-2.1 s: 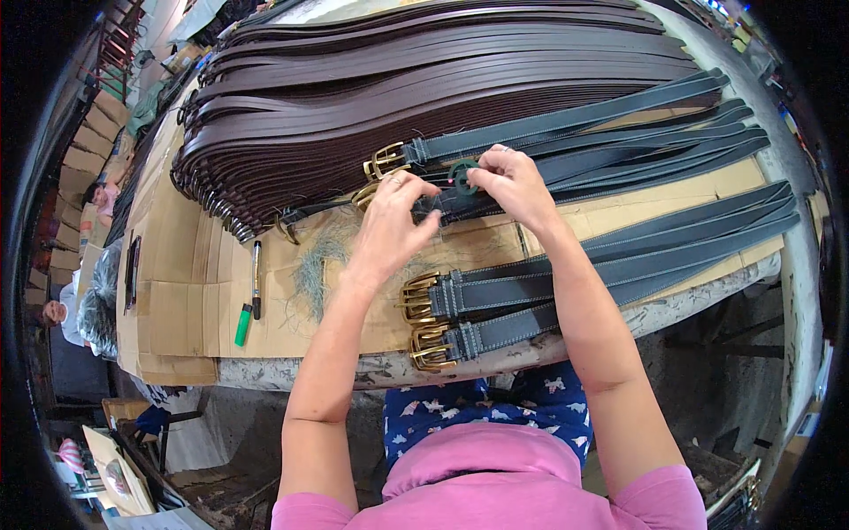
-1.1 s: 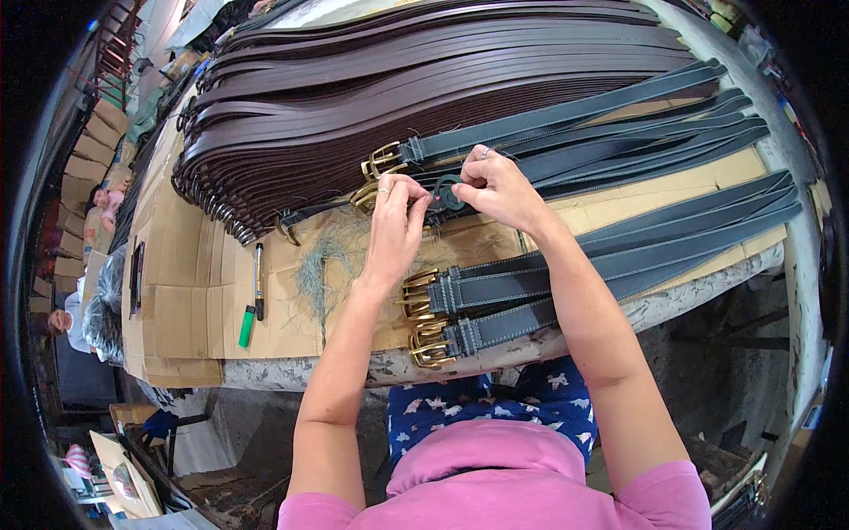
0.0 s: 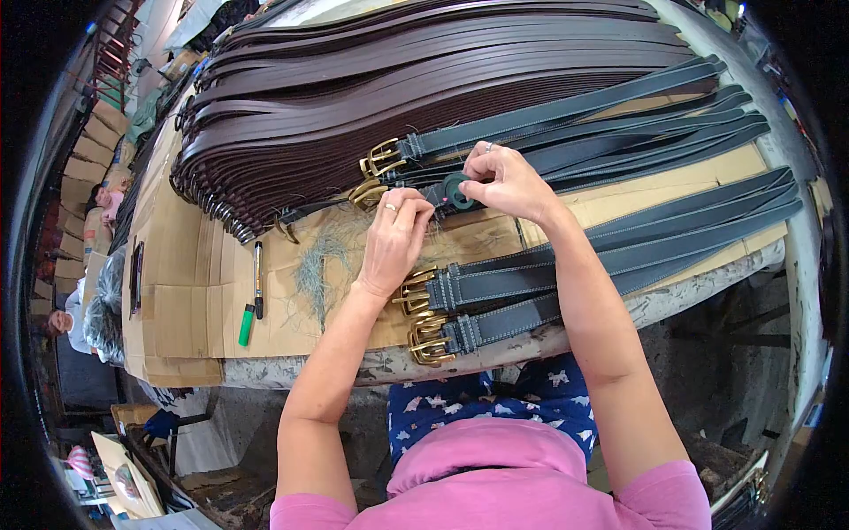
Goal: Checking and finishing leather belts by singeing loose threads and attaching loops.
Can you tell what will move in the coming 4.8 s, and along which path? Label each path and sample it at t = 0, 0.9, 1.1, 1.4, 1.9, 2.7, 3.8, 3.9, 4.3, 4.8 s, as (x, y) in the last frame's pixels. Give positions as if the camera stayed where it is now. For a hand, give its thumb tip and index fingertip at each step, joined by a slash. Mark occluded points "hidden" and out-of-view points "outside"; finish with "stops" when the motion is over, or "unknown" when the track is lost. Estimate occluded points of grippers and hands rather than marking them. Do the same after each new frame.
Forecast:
small green thread cutter: (455, 192) (454, 193) (453, 196) (451, 197) (447, 198) (442, 180) (439, 201) (438, 202) (442, 176) (458, 158)
dark blue-gray belt with brass buckle: (600, 163) (599, 164) (600, 164) (599, 165) (596, 167) (592, 165) (594, 167) (592, 168) (592, 163) (618, 151)
left hand: (429, 213)/(426, 208) (426, 212)/(422, 207) (423, 208)/(420, 206) (423, 208)/(420, 204) (421, 208)/(416, 205) (419, 204)/(413, 205) (410, 208)/(405, 210) (410, 208)/(405, 211) (405, 204)/(396, 193) (409, 213)/(413, 193)
right hand: (465, 188)/(479, 188) (464, 190)/(479, 188) (462, 194)/(476, 191) (460, 197)/(474, 191) (462, 197)/(474, 191) (453, 181)/(471, 183) (447, 206)/(456, 200) (446, 207)/(456, 201) (455, 174)/(461, 182) (474, 153)/(469, 165)

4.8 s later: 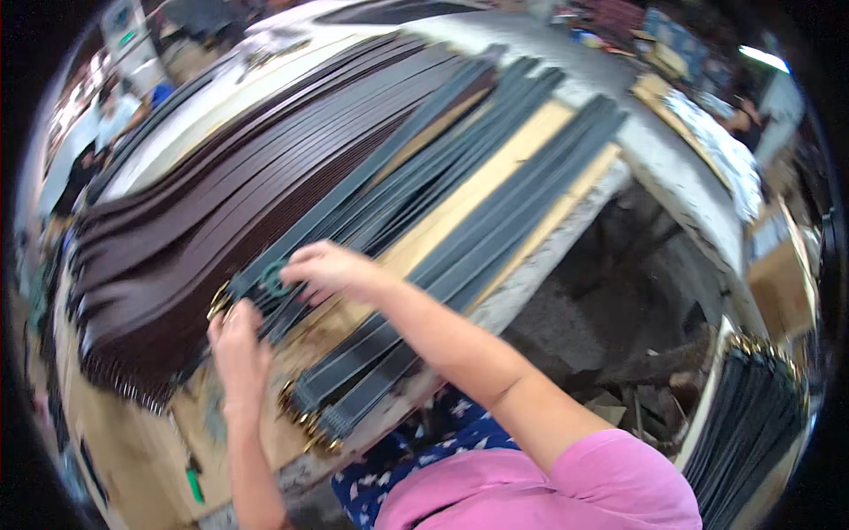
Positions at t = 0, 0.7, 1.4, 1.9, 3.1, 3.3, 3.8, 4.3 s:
small green thread cutter: (275, 278) outside (600, 75) (569, 259) (590, 245) (573, 257) (489, 209) (258, 272)
dark blue-gray belt with brass buckle: (418, 192) (390, 151) (474, 251) (454, 265) stops
left hand: (262, 339)/(255, 322) (164, 483)/(143, 462) (358, 391)/(322, 372) (291, 383)/(283, 370) (222, 312)/(225, 301) (228, 319)/(233, 303) (258, 335)/(238, 321) (259, 320)/(248, 320)
right hand: (284, 269)/(287, 279) outside (607, 84)/(595, 82) (575, 252)/(581, 244) (585, 240)/(591, 238) (576, 249)/(579, 243) (500, 213)/(493, 210) (265, 277)/(275, 285)

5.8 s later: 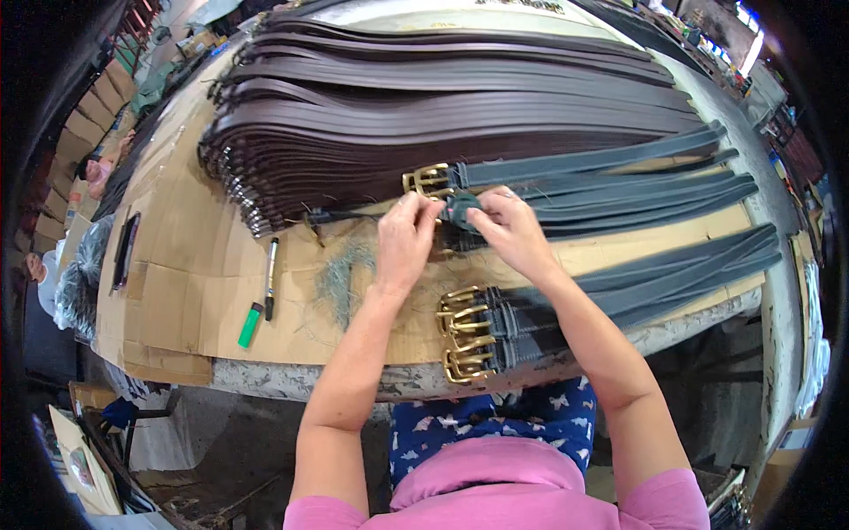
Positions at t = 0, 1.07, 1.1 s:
small green thread cutter: (462, 211) (488, 187) (489, 185)
left hand: (444, 206)/(436, 212) (405, 185)/(399, 176) (414, 184)/(407, 175)
right hand: (476, 212)/(487, 219) (502, 188)/(504, 206) (503, 186)/(504, 203)

